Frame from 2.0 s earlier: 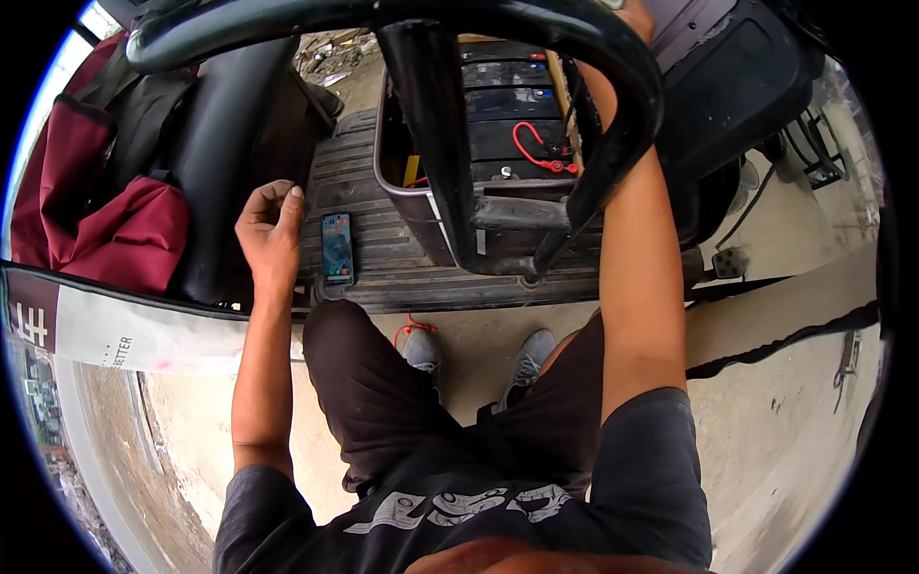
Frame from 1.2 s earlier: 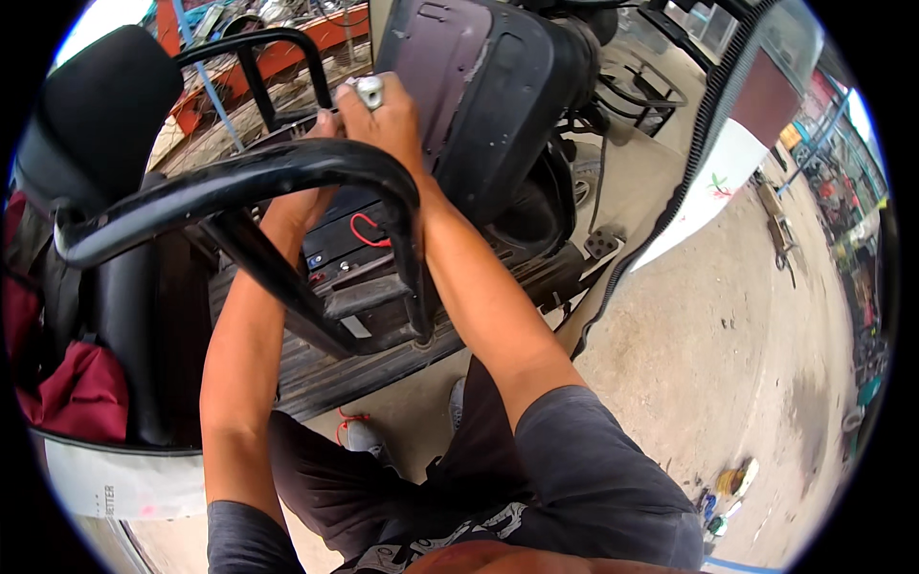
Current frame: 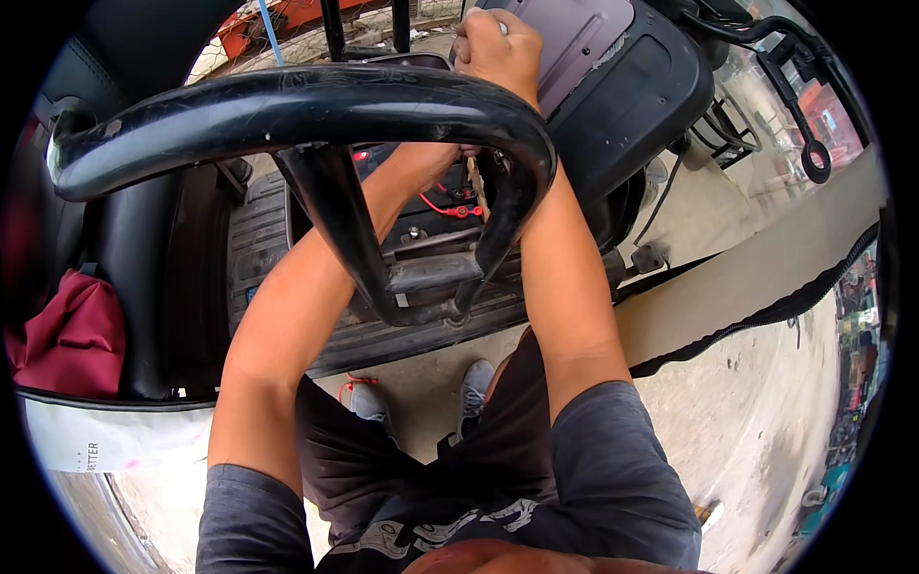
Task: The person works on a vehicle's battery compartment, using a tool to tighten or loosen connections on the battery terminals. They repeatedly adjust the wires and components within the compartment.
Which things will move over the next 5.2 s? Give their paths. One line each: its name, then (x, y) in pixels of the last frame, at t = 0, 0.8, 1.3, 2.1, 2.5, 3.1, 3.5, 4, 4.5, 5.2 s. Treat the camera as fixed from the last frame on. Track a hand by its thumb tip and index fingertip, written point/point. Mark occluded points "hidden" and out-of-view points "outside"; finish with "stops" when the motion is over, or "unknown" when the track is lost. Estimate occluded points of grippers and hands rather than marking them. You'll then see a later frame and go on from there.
screwdriver with grey and white handle: (500, 32) (505, 35) (509, 35) (510, 35) (508, 35) (512, 36) stops
left hand: (482, 122)/(480, 125) (483, 123)/(484, 127) (484, 123)/(485, 133) (485, 121)/(482, 133) (484, 118)/(479, 135) (487, 119)/(485, 135) (487, 116)/(485, 133) (489, 113)/(486, 132) (491, 117)/(488, 138) (488, 122)/(480, 145)
right hand: (471, 15)/(459, 34) (471, 20)/(468, 45) (477, 21)/(476, 47) (481, 20)/(480, 47) (482, 21)/(480, 47) (487, 20)/(485, 47) (490, 21)/(488, 47) (495, 21)/(490, 46) (497, 19)/(496, 51) (492, 21)/(485, 43)

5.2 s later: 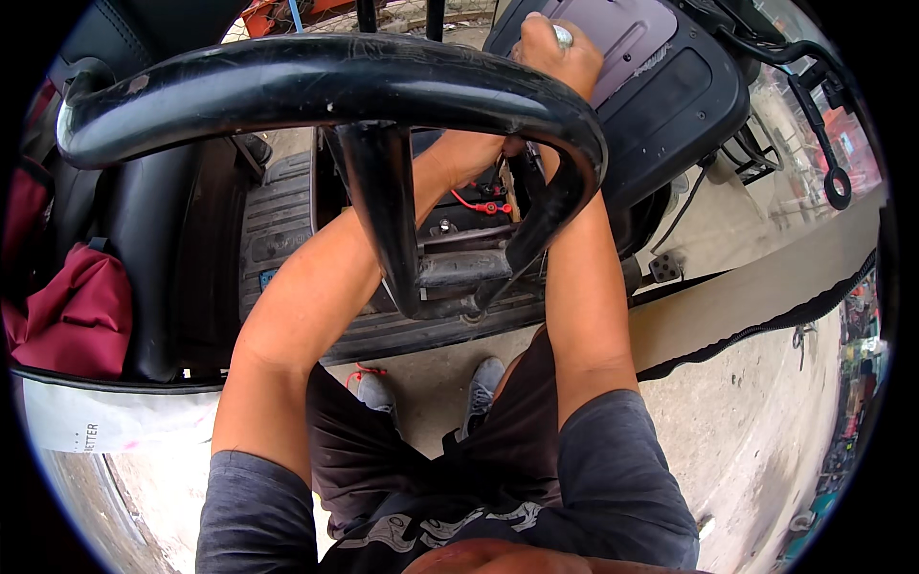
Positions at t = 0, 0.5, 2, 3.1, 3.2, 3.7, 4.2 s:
screwdriver with grey and white handle: (560, 40) (559, 40) (554, 64) (541, 69) (546, 71) (625, 128) (704, 200)
left hand: (522, 119)/(512, 142) (524, 111)/(525, 128) (532, 93)/(543, 122) (511, 86)/(535, 112) (505, 79)/(527, 97) (470, 71)/(492, 78) (428, 85)/(438, 88)
right hand: (536, 17)/(527, 39) (531, 17)/(526, 40) (574, 21)/(541, 44) (542, 28)/(526, 42) (544, 31)/(527, 46) outside/(637, 24) (787, 69)/(758, 96)

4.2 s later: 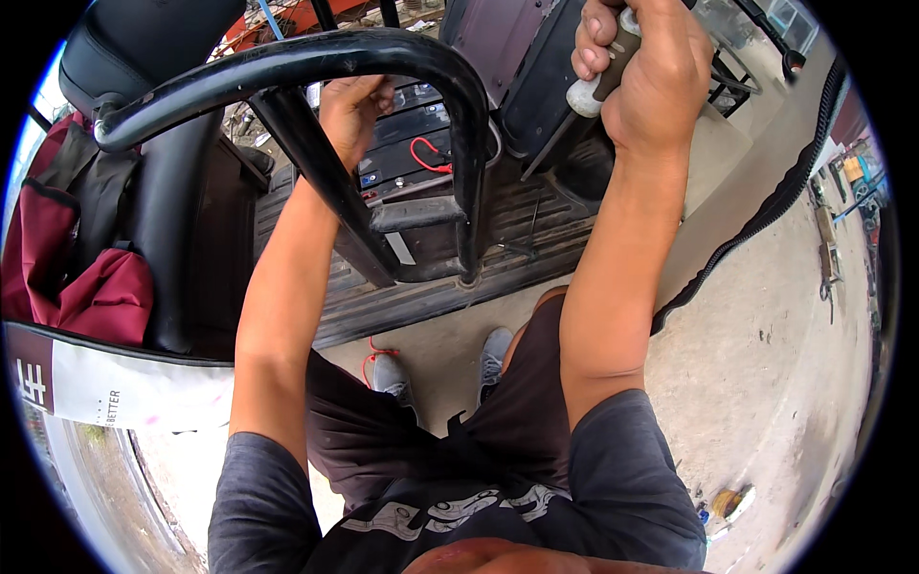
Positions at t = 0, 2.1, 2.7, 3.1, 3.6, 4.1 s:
screwdriver with grey and white handle: (593, 86) hidden (549, 124) (544, 120) (554, 119) (550, 127)
short red jumper cable: (369, 357) (370, 359) (319, 357) (262, 353) (193, 196) (332, 90)
left hand: (374, 73)/(384, 74) (365, 372)/(365, 377) (321, 389)/(324, 395) (244, 375)/(249, 391) (155, 247)/(160, 254) (290, 100)/(279, 118)

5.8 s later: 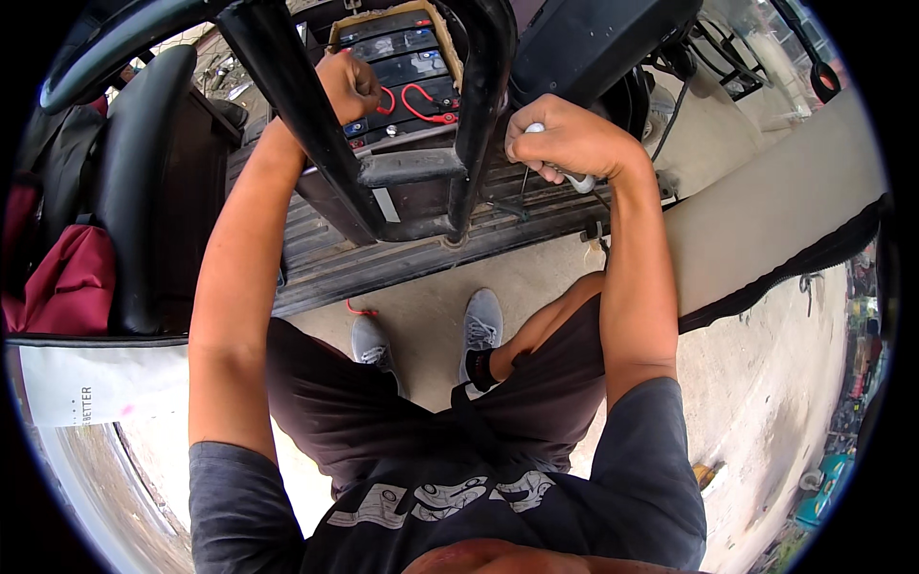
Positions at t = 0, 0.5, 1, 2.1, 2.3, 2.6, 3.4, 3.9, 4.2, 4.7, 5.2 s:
screwdriver with grey and white handle: (570, 172) (562, 136) (540, 140) (580, 126) (588, 124) (599, 122) (582, 130) (546, 143) stops
left hand: (370, 99)/(345, 100) (336, 62)/(326, 71) (226, 268)/(229, 289) (328, 397)/(320, 394) (320, 381)/(307, 372) (319, 373)/(309, 366) (336, 391)/(337, 387) (333, 391)/(331, 388) (330, 388)/(330, 386) (313, 362)/(317, 359) (243, 284)/(244, 285)
right hand: (517, 151)/(519, 162) (509, 84)/(505, 96) (455, 32)/(465, 44) (528, 35)/(529, 33) (547, 34)/(541, 29) (560, 32)/(549, 23) (532, 37)/(534, 28) (488, 62)/(496, 51) (477, 68)/(486, 59) (479, 75)/(486, 66) (469, 87)/(466, 68)

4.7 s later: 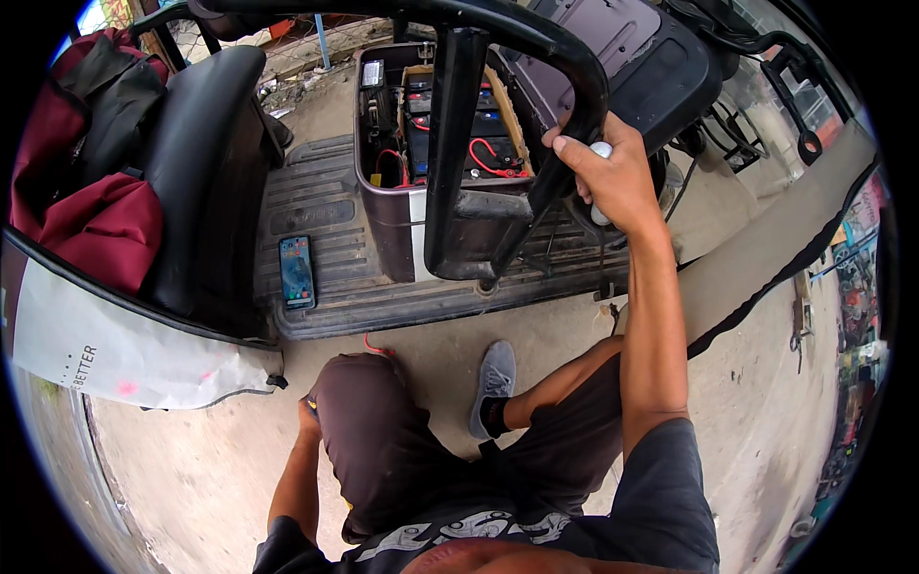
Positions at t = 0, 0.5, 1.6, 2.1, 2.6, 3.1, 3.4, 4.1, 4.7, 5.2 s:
screwdriver with grey and white handle: (600, 207) (600, 202) (617, 77) (607, 75) (605, 76) (601, 76) (599, 75) (598, 75) (597, 76) (574, 73)
left hand: (317, 394)/(321, 392) (284, 293)/(285, 294) (442, 94)/(446, 92) (439, 98)/(446, 99) (445, 97)/(450, 104) (440, 97)/(446, 99) (439, 96)/(445, 99) (439, 96)/(445, 99) (439, 96)/(445, 100) (444, 118)/(450, 117)
right hand: (560, 140)/(562, 135) (554, 149)/(549, 133) (674, 51)/(672, 40) (663, 48)/(660, 36) (659, 51)/(656, 39) (652, 49)/(653, 40) (651, 48)/(651, 38) (651, 49)/(649, 37) (650, 48)/(647, 37) (604, 38)/(600, 45)

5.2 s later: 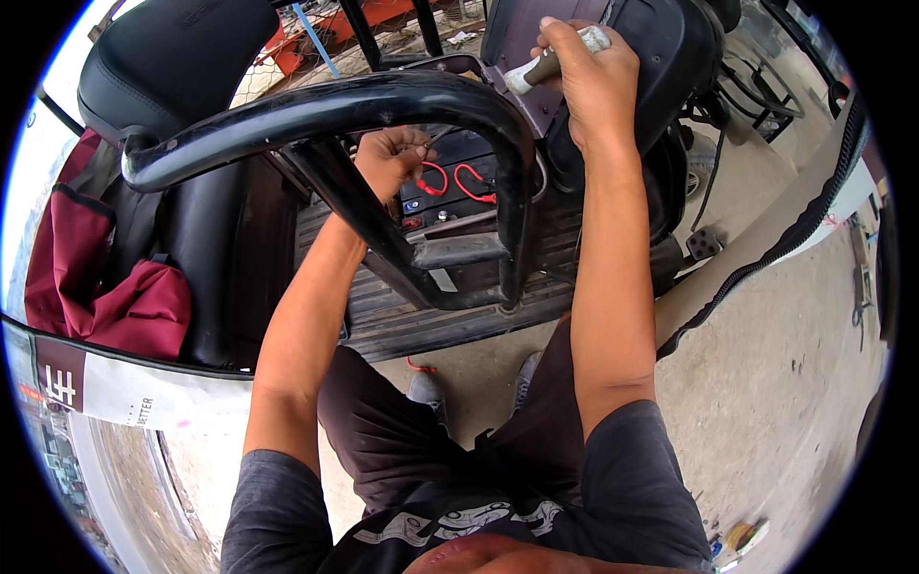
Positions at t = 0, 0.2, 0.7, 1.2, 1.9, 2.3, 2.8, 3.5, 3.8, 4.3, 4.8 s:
screwdriver with grey and white handle: (530, 75) (527, 84) (519, 91) (516, 94) (519, 91) (518, 92) (509, 92) (484, 85) (469, 85) (434, 115) (412, 113)
left hand: (424, 150)/(430, 147) (428, 163)/(433, 160) (428, 179)/(432, 172) (427, 183)/(430, 179) (424, 172)/(424, 169) (423, 169)/(422, 166) (426, 186)/(428, 182) (419, 200)/(420, 193) (419, 200)/(421, 192) (422, 173)/(426, 159) (413, 137)/(417, 132)
right hand: (550, 22)/(554, 31) (543, 33)/(551, 43) (525, 42)/(537, 53) (526, 43)/(540, 56) (544, 37)/(553, 51) (543, 37)/(551, 50) (514, 43)/(531, 50) (460, 51)/(485, 51) (434, 57)/(466, 51) (400, 73)/(420, 41) (384, 93)/(377, 56)

